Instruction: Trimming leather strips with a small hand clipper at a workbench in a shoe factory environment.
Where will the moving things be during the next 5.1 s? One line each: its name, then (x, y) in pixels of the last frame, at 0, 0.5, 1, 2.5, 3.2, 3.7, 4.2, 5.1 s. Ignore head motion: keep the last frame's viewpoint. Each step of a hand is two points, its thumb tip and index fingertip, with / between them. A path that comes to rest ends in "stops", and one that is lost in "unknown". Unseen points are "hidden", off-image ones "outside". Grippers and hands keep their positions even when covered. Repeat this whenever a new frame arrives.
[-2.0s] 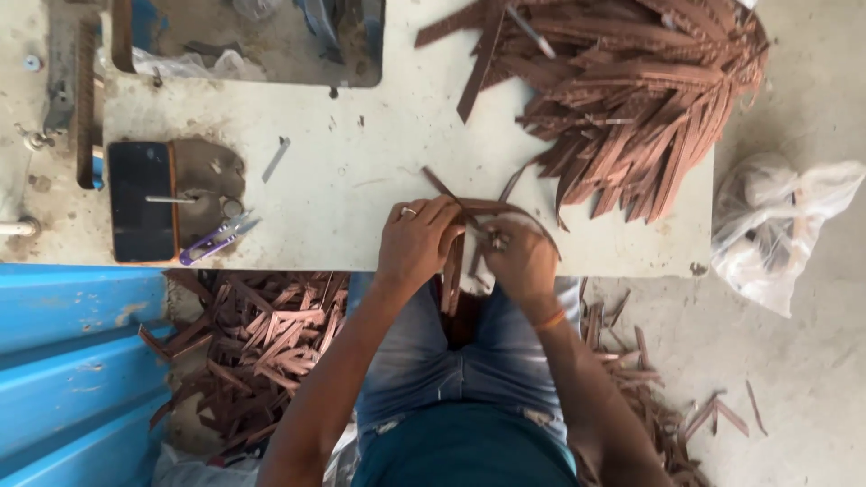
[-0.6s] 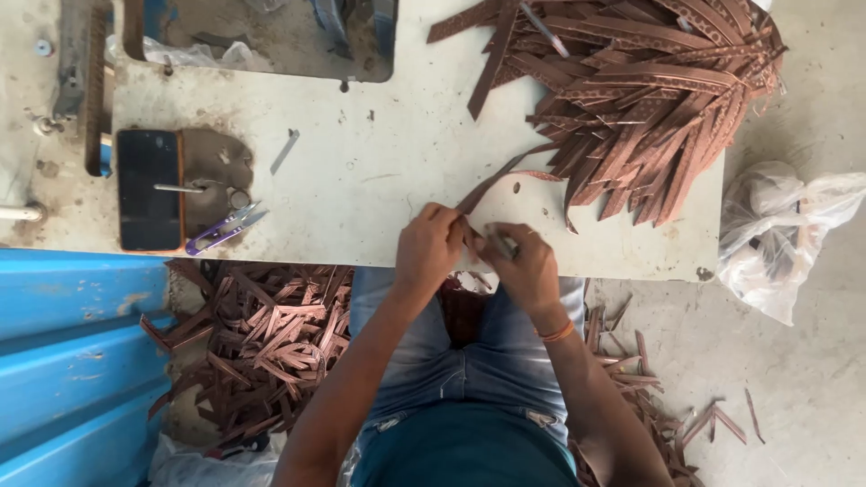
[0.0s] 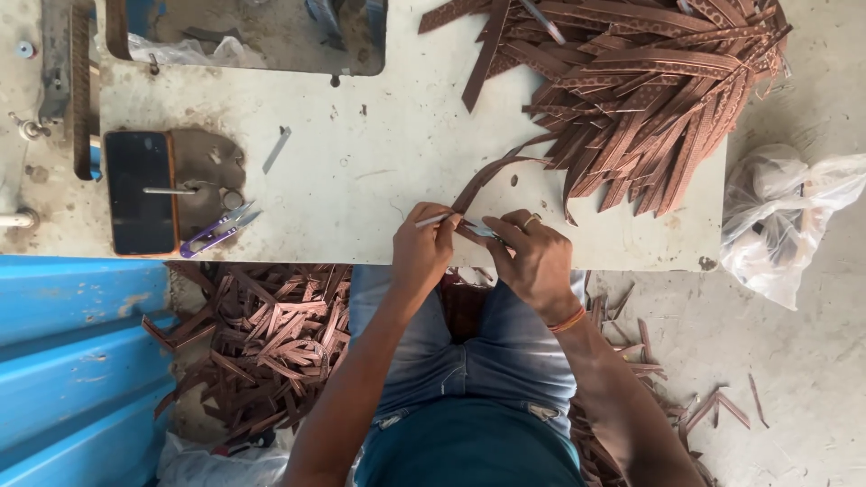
small hand clipper: (483, 231) (480, 228) (478, 229) (474, 224) (477, 219) (469, 223) (467, 222) (485, 229)
thin leather trim strip: (433, 219) (436, 221) (432, 220) (427, 220) (425, 230) (417, 223) (414, 224) (406, 215)
left hand: (456, 218)/(455, 219) (456, 216)/(455, 218) (450, 216)/(451, 218) (448, 219)/(449, 224) (447, 223)/(448, 220) (442, 219)/(447, 220) (441, 222)/(443, 222) (428, 219)/(431, 223)
right hand: (482, 240)/(487, 221) (487, 234)/(483, 221) (483, 232)/(480, 226) (482, 229)/(475, 219) (482, 221)/(482, 215) (472, 226)/(473, 222) (468, 227)/(469, 215) (479, 232)/(483, 212)

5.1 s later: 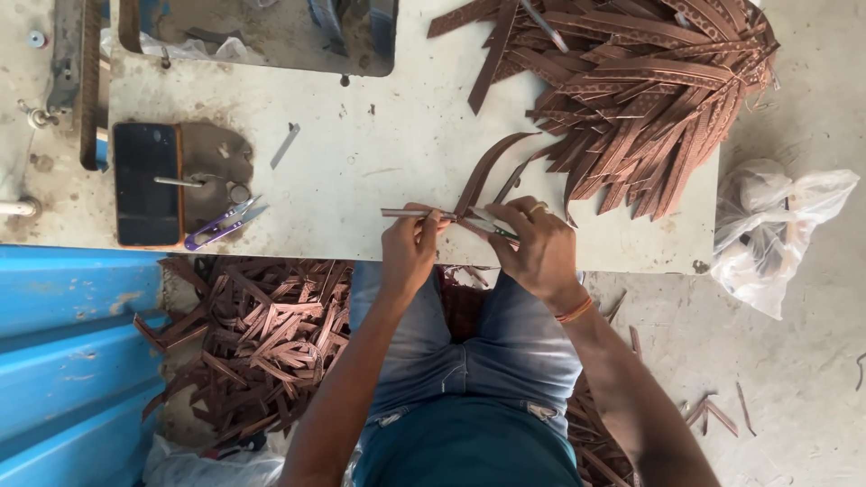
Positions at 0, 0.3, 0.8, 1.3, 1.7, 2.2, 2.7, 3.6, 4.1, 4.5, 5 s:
small hand clipper: (492, 227) (473, 221) (475, 223) (488, 222) (509, 249) (730, 149) (745, 152) (500, 215) (497, 235) (496, 229) (485, 220)
V-shaped brown leather strap: hidden hidden hidden hidden hidden hidden (664, 138) (477, 188) stops
thin leather trim strip: (413, 214) (409, 216) (408, 215) (402, 219) (443, 297) hidden hidden hidden hidden hidden hidden
thin leather trim strip: hidden hidden hidden hidden hidden hidden hidden (420, 223) (437, 218) (449, 213) (450, 219)
left hand: (435, 218)/(437, 223) (438, 217)/(441, 220) (436, 217)/(438, 221) (429, 216)/(437, 221) (453, 298)/(457, 304) (474, 286)/(470, 280) (475, 287)/(471, 281) (488, 224)/(468, 206) (473, 203)/(469, 204) (462, 204)/(466, 203) (462, 206)/(468, 206)
right hand: (487, 230)/(491, 210) (472, 227)/(473, 212) (472, 231)/(473, 211) (479, 230)/(487, 213) (498, 247)/(496, 235) (726, 122)/(724, 115) (759, 107)/(746, 108) (500, 206)/(504, 196) (488, 244)/(497, 225) (491, 232)/(499, 212) (493, 223)/(489, 209)

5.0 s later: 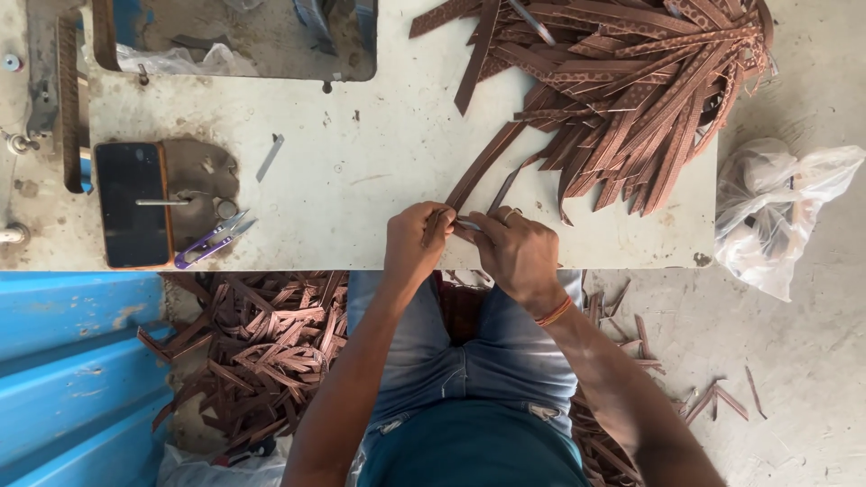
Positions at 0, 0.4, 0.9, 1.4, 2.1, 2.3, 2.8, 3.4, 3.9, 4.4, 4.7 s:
small hand clipper: (470, 226) (469, 223) (464, 220) (462, 221) (482, 219) (480, 228) (474, 225) (464, 220) (465, 221) (463, 214) (498, 206)
left hand: (446, 212)/(452, 211) (445, 207)/(446, 211) (443, 211)/(448, 213) (443, 207)/(444, 214) (442, 210)/(445, 212) (436, 214)/(442, 210) (432, 209)/(434, 210) stops
right hand: (477, 229)/(473, 215) (477, 229)/(474, 219) (472, 223)/(467, 212) (475, 223)/(473, 222) (469, 220)/(472, 215) (466, 231)/(483, 211) (474, 232)/(479, 209) (466, 229)/(468, 212) (464, 226)/(466, 213) (458, 216)/(464, 209) (476, 208)/(485, 200)

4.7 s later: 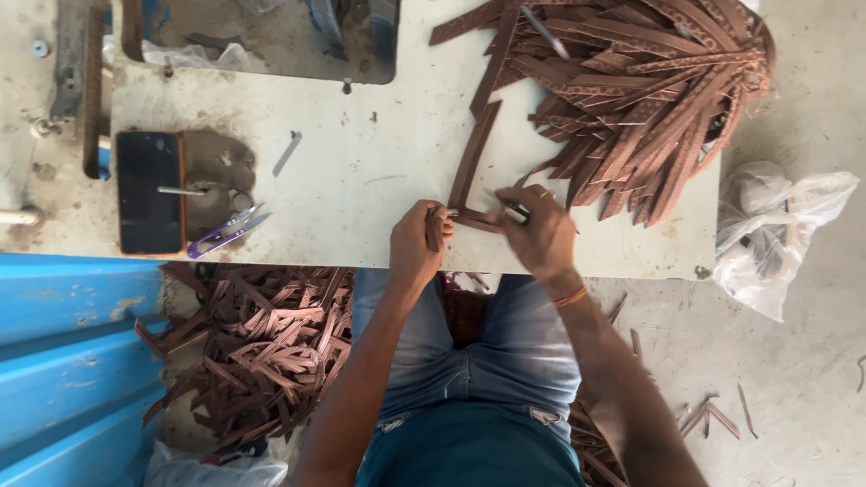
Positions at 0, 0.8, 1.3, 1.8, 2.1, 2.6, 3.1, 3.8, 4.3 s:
small hand clipper: (510, 208) (471, 217) (473, 215) (485, 210) (483, 235) (483, 227) (499, 219) (491, 255) (528, 246)
V-shaped brown leather strap: (457, 202) (459, 198) (459, 199) (461, 202) (463, 208) (464, 205) (458, 210) (455, 233) (487, 210)
thin leather trim strip: (433, 230) (428, 233) (428, 234) (426, 233) (425, 233) (422, 238) (419, 240) (398, 267) hidden
left hand: (442, 209)/(445, 212) (438, 214)/(441, 215) (439, 213)/(442, 215) (437, 213)/(440, 214) (433, 212)/(439, 216) (434, 217)/(434, 217) (427, 219)/(430, 219) (406, 243)/(415, 244) (405, 279)/(419, 281)
right hand: (489, 209)/(497, 201) (468, 222)/(470, 207) (473, 220)/(471, 203) (476, 221)/(479, 213) (474, 239)/(489, 224) (482, 231)/(484, 210) (483, 224)/(490, 209) (495, 250)/(495, 241) (524, 247)/(512, 230)

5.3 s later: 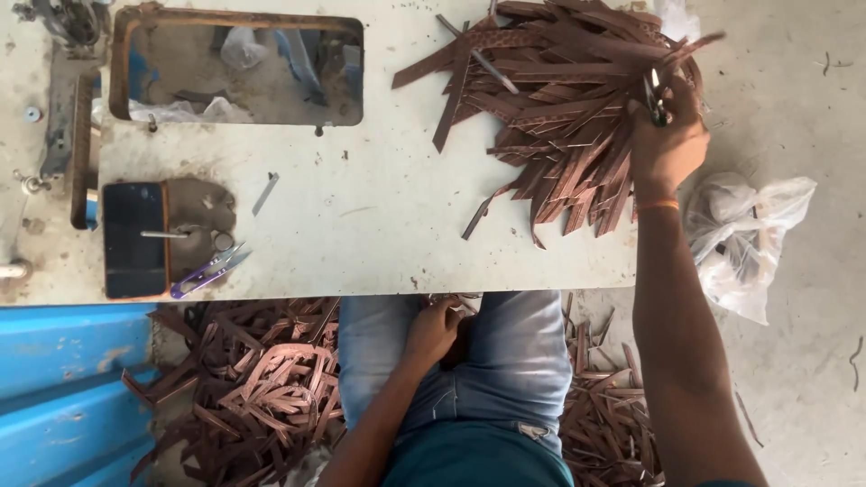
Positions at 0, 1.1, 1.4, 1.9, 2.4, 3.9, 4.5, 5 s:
small hand clipper: (656, 99) (469, 229) (468, 225) (446, 245) (448, 253) (435, 243) stops
V-shaped brown leather strap: (673, 57) (408, 204) (425, 214) (418, 221) (423, 231) stops
thin leather trim strip: hidden (414, 210) (430, 237) (379, 261) (400, 253) (404, 255) (395, 249) (386, 247)
left hand: (462, 314)/(457, 308) (431, 224)/(430, 215) (442, 242)/(433, 227) (426, 251)/(417, 237) (419, 244)/(415, 245) (421, 245)/(418, 245) (417, 240)/(416, 241) (411, 241)/(415, 245)
right hand: (635, 107)/(667, 83) (463, 233)/(463, 223) (461, 222)/(453, 203) (428, 256)/(434, 245) (443, 258)/(449, 241) (438, 245)/(446, 241) (442, 251)/(444, 242) (436, 249)/(439, 238)

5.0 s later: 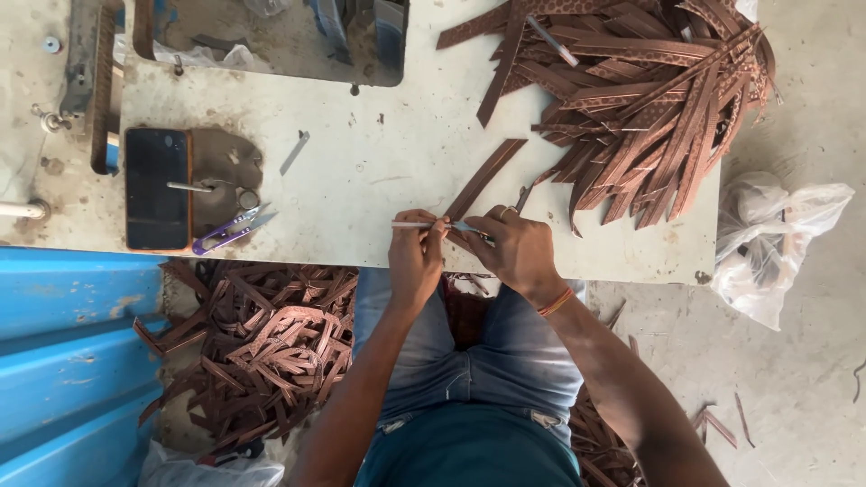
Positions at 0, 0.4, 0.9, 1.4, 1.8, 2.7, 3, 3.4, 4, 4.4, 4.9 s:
small hand clipper: (468, 229) (468, 234) (471, 235) (477, 234) (470, 230) (460, 231) (459, 229) (458, 229) (454, 231) (469, 248) (386, 318)
V-shaped brown leather strap: (455, 212) (453, 215) (451, 216) (457, 212) (454, 213) (451, 216) (451, 215) (458, 214) (450, 216) (448, 220) (318, 289)
thin leather trim strip: (414, 225) (410, 222) (403, 217) (429, 196) (415, 208) (399, 211) (401, 211) (398, 210) (392, 209) (376, 207) hidden
left hand: (442, 221)/(445, 226) (437, 220)/(439, 221) (430, 218)/(432, 218) (444, 216)/(436, 221) (437, 221)/(432, 216) (431, 219)/(429, 223) (433, 220)/(430, 225) (431, 220)/(428, 225) (425, 216)/(424, 222) (409, 211)/(411, 207) (461, 307)/(460, 296)
right hand: (469, 233)/(472, 221) (466, 240)/(471, 229) (472, 236)/(472, 226) (472, 237)/(477, 220) (466, 235)/(469, 221) (461, 236)/(467, 226) (455, 235)/(460, 221) (456, 235)/(463, 222) (452, 234)/(457, 223) (460, 258)/(477, 236) (395, 316)/(381, 280)

